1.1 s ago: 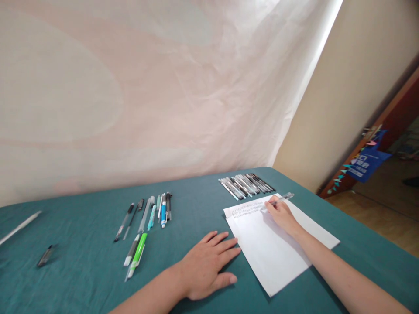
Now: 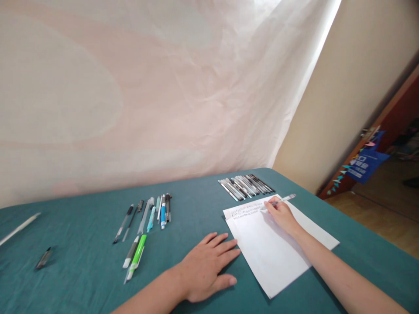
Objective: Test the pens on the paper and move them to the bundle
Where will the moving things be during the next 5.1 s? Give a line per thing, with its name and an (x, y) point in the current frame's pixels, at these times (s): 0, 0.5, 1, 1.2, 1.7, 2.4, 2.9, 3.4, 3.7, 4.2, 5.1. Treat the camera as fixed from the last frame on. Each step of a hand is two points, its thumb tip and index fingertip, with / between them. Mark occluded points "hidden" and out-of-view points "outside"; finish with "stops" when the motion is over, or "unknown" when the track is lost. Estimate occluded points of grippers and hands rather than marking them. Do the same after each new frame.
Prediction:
clear grey pen: (278, 203) (277, 204) (278, 203) (278, 203) (277, 203) (275, 212) (220, 231) (218, 231) (218, 230) (210, 220) (223, 189)
right hand: (266, 203)/(269, 209) (266, 203)/(268, 208) (267, 203)/(268, 208) (267, 204)/(269, 208) (267, 203)/(269, 209) (263, 206)/(259, 204) (215, 223)/(212, 220) (213, 222)/(209, 221) (215, 223)/(208, 217) (211, 219)/(211, 225) (225, 191)/(229, 191)

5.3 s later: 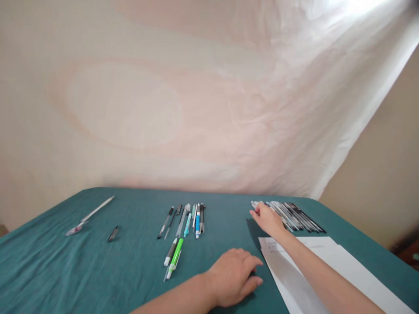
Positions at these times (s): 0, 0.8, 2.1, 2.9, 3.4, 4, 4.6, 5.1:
clear pen with black grip: (202, 218) (202, 218) (205, 218) (207, 227) (205, 225) (209, 229) (217, 229) (232, 219)
thin black ink refill: hidden hidden hidden hidden (214, 223) (220, 236) (229, 210) (244, 187)
left hand: (263, 286)/(265, 269) (250, 291)/(239, 287) (212, 233)/(211, 234) (213, 245)/(216, 246) (209, 240)/(211, 231) (205, 257)/(210, 231) (204, 246)/(208, 244) (227, 239)/(229, 238)
right hand: (253, 212)/(256, 213) (212, 215)/(202, 202) (213, 214)/(208, 212) (215, 212)/(215, 213) (210, 217)/(213, 217) (213, 219)/(214, 224) (228, 195)/(226, 200) (248, 179)/(247, 177)

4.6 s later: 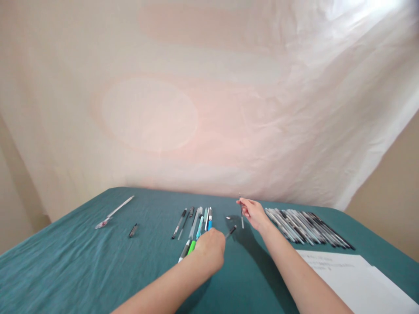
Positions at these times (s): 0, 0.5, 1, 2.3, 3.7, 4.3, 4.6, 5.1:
clear pen with black grip: (229, 234) (245, 224) (244, 224) (239, 220) stops
thin black ink refill: (242, 215) (258, 192) (256, 193) hidden hidden hidden hidden hidden
small silver pen tip: (228, 218) (228, 218) (228, 218) (228, 218) (245, 195) (243, 201) stops
left hand: (217, 249)/(220, 247) (240, 245)/(242, 244) (241, 243)/(243, 242) (239, 238)/(243, 238) stops
right hand: (241, 199)/(239, 204) (262, 184)/(261, 182) (259, 184)/(258, 183) (233, 215)/(230, 215) (248, 196)/(245, 191) (246, 202)/(241, 195) (245, 203)/(241, 196) (245, 205)/(240, 198)

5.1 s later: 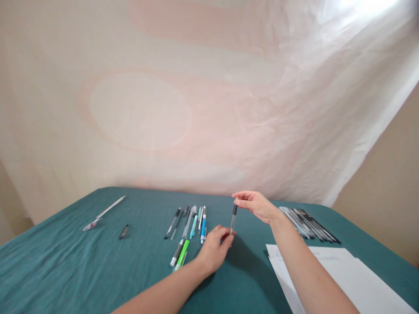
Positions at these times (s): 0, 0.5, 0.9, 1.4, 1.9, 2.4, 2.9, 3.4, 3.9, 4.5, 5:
right hand: (237, 204)/(233, 197) (238, 203)/(234, 201) (238, 201)/(234, 203) (237, 201)/(233, 200) (237, 200)/(232, 202) (236, 200)/(231, 201) (236, 201)/(231, 203) (235, 202)/(231, 204) (233, 202)/(231, 205) (230, 201)/(226, 204) (236, 218)/(226, 215)

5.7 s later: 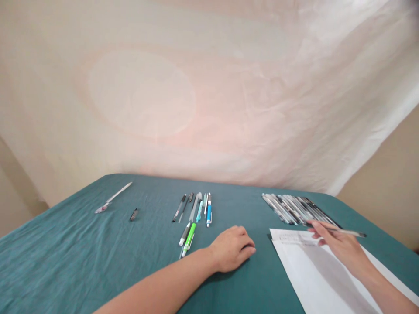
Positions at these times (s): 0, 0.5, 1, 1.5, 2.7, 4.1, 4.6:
clear pen with black grip: (303, 223) (355, 237) (362, 244) (360, 247) (363, 246) (270, 209) (269, 208)

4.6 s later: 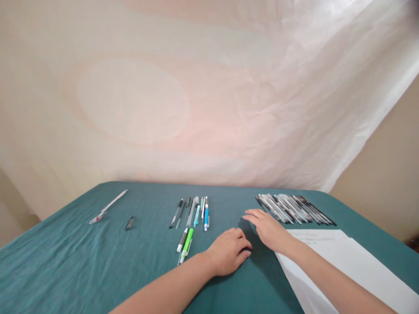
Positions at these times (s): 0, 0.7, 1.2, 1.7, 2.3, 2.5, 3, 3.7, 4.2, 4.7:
white pen with blue grip: (206, 216) (206, 216) (206, 216) (206, 216) (206, 216) (206, 216) (206, 212) (210, 217) (216, 226) (219, 224)
white cone pen tip: hidden hidden hidden (206, 201) (206, 201) (206, 201) (207, 203) (208, 207) (210, 204) (217, 204)
left hand: (252, 254)/(254, 251) (249, 249)/(248, 249) (248, 249)/(249, 248) (246, 247)/(247, 248) (218, 226)/(216, 221) (216, 229)/(214, 221) (216, 230)/(211, 222) (215, 230)/(214, 228) (216, 238)/(218, 238) (216, 240)/(220, 240)
right hand: (259, 225)/(243, 217) (249, 236)/(238, 233) (249, 236)/(238, 234) (248, 235)/(237, 233) (251, 236)/(237, 232) (239, 227)/(229, 221) (213, 211)/(202, 200) (214, 214)/(205, 206) (213, 212)/(211, 213) (224, 209)/(221, 206)

